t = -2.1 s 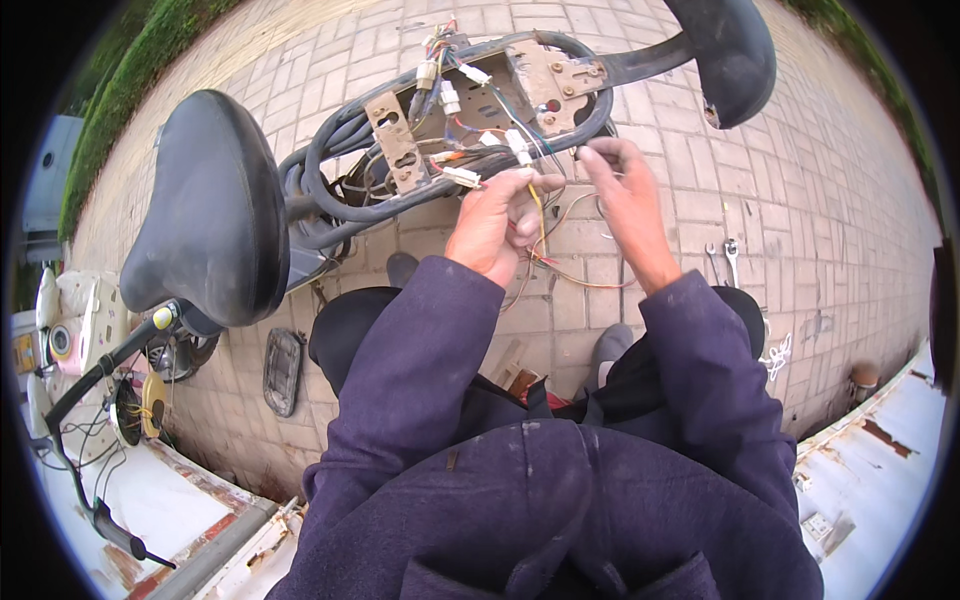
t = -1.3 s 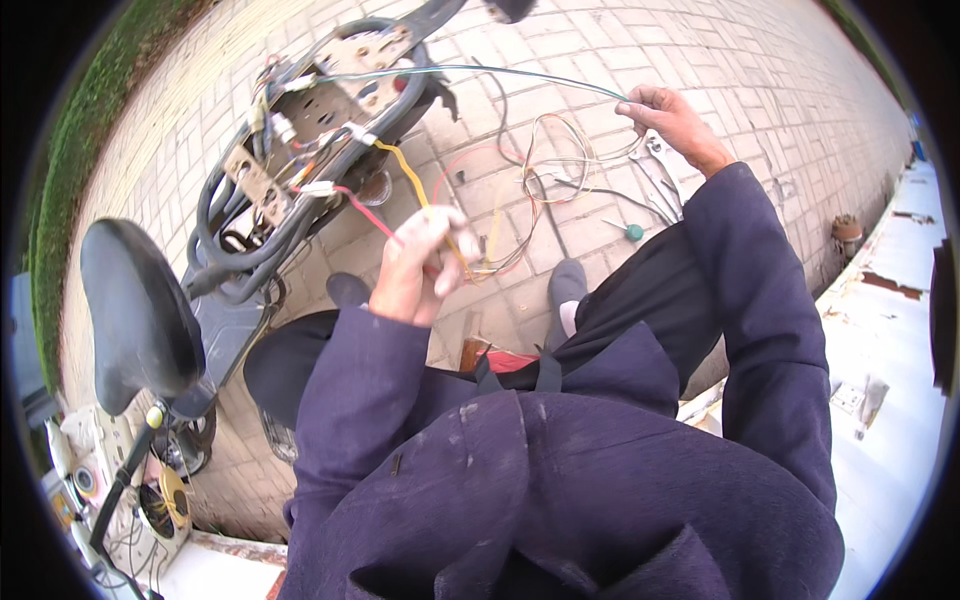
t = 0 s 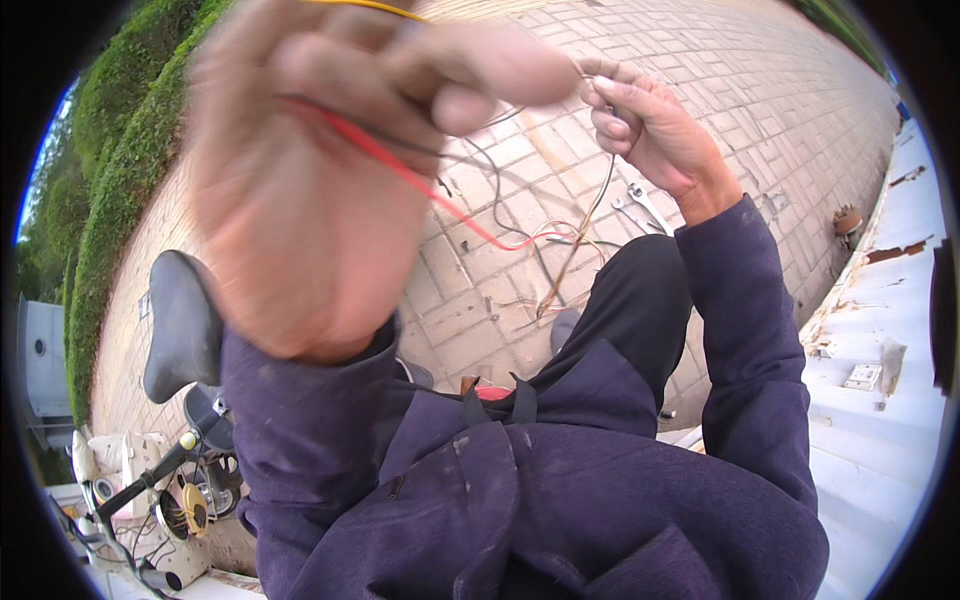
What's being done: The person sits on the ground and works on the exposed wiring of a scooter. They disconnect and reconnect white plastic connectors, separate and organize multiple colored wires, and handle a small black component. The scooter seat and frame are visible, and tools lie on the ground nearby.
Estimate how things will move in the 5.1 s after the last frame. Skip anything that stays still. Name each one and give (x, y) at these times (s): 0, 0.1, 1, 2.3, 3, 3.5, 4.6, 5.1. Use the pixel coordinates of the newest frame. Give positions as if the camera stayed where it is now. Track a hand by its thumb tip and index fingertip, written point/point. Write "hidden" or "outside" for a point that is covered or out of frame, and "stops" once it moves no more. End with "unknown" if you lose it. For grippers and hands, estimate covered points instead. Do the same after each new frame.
bundle of multicolored wires: (562, 240) (576, 246) (309, 344) (389, 286) (398, 285) (396, 283) (436, 244) (440, 224)
left hand: outside outside (86, 312)/(114, 244) (399, 303)/(410, 286) (391, 287)/(416, 283) (384, 279)/(407, 279) (437, 260)/(449, 250) (441, 271)/(449, 267)
right hand: (606, 79)/(574, 67) (598, 57)/(563, 44) (326, 226)/(306, 230) (360, 256)/(367, 265) (374, 251)/(385, 272) (391, 236)/(407, 278) (418, 147)/(429, 179) (421, 85)/(442, 111)

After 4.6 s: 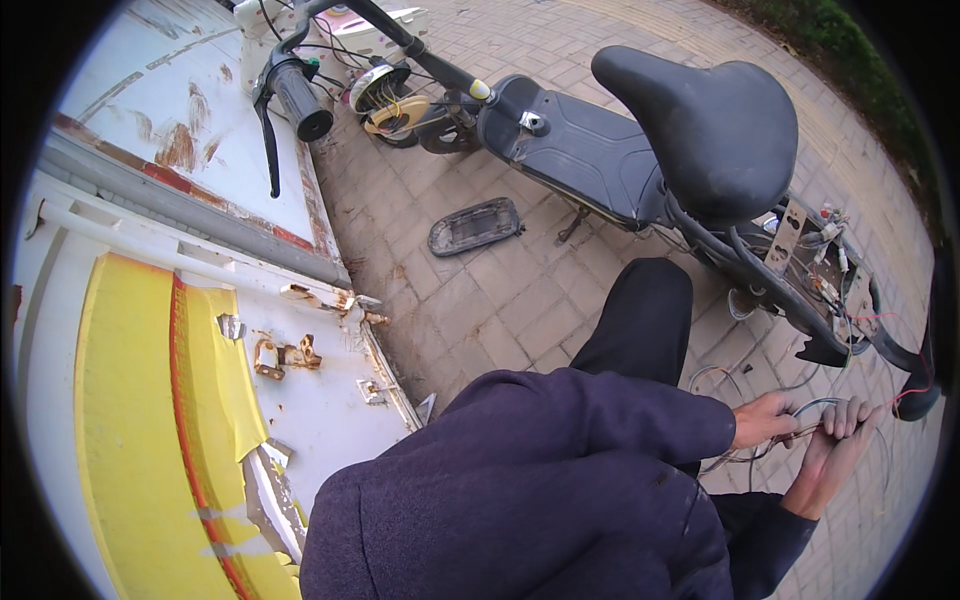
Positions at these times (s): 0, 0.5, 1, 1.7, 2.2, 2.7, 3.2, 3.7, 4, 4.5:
bundle of multicolored wires: (810, 420) (825, 425) (821, 414) (816, 434) (829, 425) (833, 409) (821, 422) (839, 423) (823, 437) (827, 397)
left hand: (797, 421)/(799, 423) (787, 424)/(784, 422) (799, 425)/(793, 425) (780, 430)/(780, 411) (807, 417)/(800, 402) (812, 415)/(809, 406) (803, 420)/(800, 406) (823, 420)/(823, 421) (821, 419)/(820, 424) (845, 370)/(846, 382)
right hand: (879, 405)/(860, 421) (914, 410)/(898, 431) (852, 426)/(830, 429) (893, 435)/(874, 455) (893, 433)/(876, 444) (863, 425)/(841, 434) (873, 421)/(852, 437) (876, 430)/(861, 445) (877, 425)/(866, 437) (826, 413)/(815, 398)

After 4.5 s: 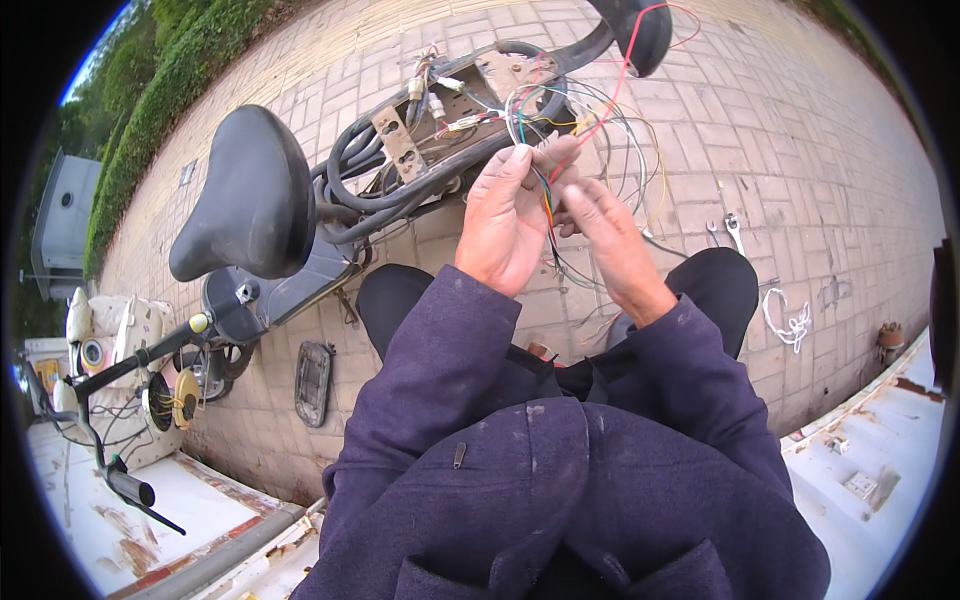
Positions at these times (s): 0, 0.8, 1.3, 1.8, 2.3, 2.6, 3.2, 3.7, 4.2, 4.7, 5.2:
bundle of multicolored wires: (549, 183) (676, 147) (759, 166) (780, 208) (749, 208) (744, 204) (766, 193) (740, 185) (737, 214) (755, 204) (764, 236)
left hand: (519, 150)/(537, 153) (666, 128)/(677, 124) (772, 143)/(759, 150) (784, 195)/(763, 190) (720, 185)/(695, 181) (647, 174)/(628, 164) (726, 245)/(729, 222) (733, 120)/(748, 143) (737, 178)/(725, 179) (762, 218)/(749, 223) (744, 254)/(727, 254)
right hand: (571, 188)/(554, 191) (685, 173)/(691, 169) (767, 174)/(762, 172) (796, 188)/(781, 193) (829, 218)/(822, 214) (873, 215)/(866, 213) (805, 176)/(798, 174) (741, 196)/(728, 189) (768, 187)/(751, 200) (811, 196)/(801, 195) (830, 203)/(826, 212)

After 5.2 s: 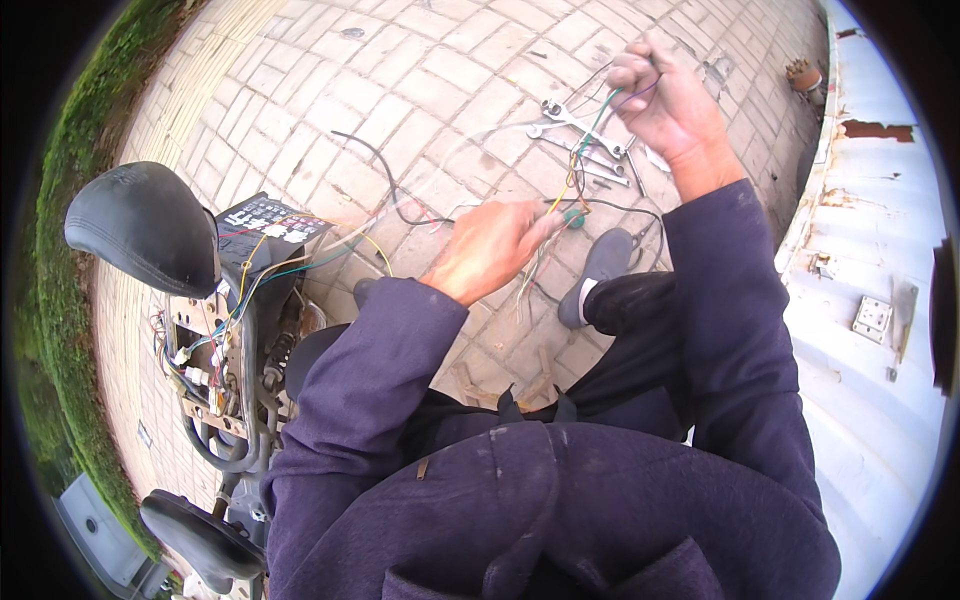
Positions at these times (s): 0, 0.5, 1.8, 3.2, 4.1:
bundle of multicolored wires: (573, 168) (573, 194) (569, 200) (528, 175) (591, 218)
left hand: (559, 221)/(544, 225) (452, 273)/(430, 275) (513, 280)/(495, 223) (562, 189)/(561, 188) (507, 305)/(484, 300)
right hand: (644, 35)/(646, 55) (790, 77)/(799, 96) (664, 36)/(653, 66) (593, 56)/(581, 80) (746, 61)/(764, 88)

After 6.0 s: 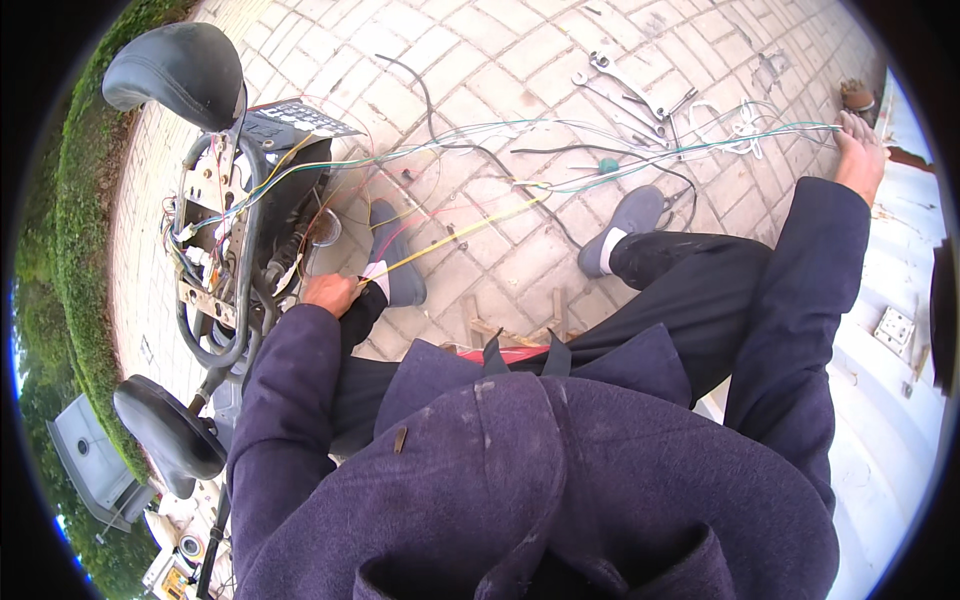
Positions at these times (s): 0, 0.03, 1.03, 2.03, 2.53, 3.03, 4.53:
bundle of multicolored wires: (552, 183) (551, 186) (555, 172) (470, 176) (505, 182) (532, 174) (487, 158)
left hand: (358, 288)/(347, 290) (357, 288)/(346, 290) (407, 285)/(404, 277) (513, 115)/(540, 138) (461, 177)/(463, 169) (507, 161)/(574, 172) (476, 162)/(484, 162)
right hand: (846, 133)/(846, 118) (846, 134)/(847, 118) (801, 35)/(805, 46) (546, 149)/(508, 151) (623, 79)/(616, 107) (657, 71)/(658, 101) (513, 168)/(499, 160)

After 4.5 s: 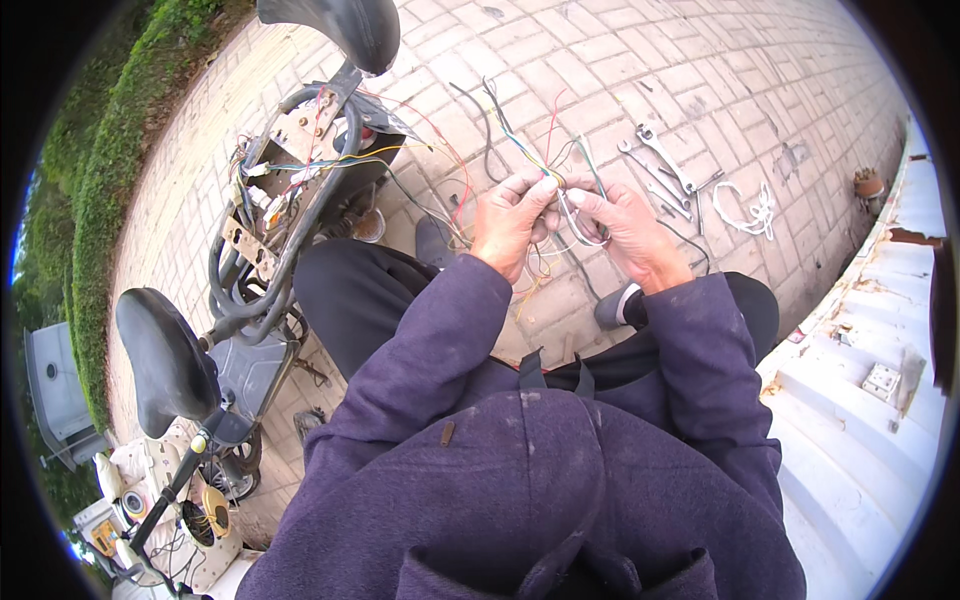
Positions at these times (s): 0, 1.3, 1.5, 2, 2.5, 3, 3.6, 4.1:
bundle of multicolored wires: (558, 183) (523, 194) (524, 187) (547, 180) (560, 192) (554, 182) (620, 157) (610, 129)
left hand: (551, 183)/(554, 186) (463, 147)/(476, 155) (466, 149)/(480, 155) (494, 160)/(517, 174) (543, 198)/(548, 186) (405, 178)/(404, 171) (460, 246)/(467, 248) (485, 335)/(484, 328)
right hand: (578, 196)/(566, 189) (571, 209)/(573, 210) (578, 206)/(579, 206) (587, 192)/(589, 196) (577, 192)/(568, 180) (689, 143)/(677, 144) (814, 73)/(794, 72) unknown

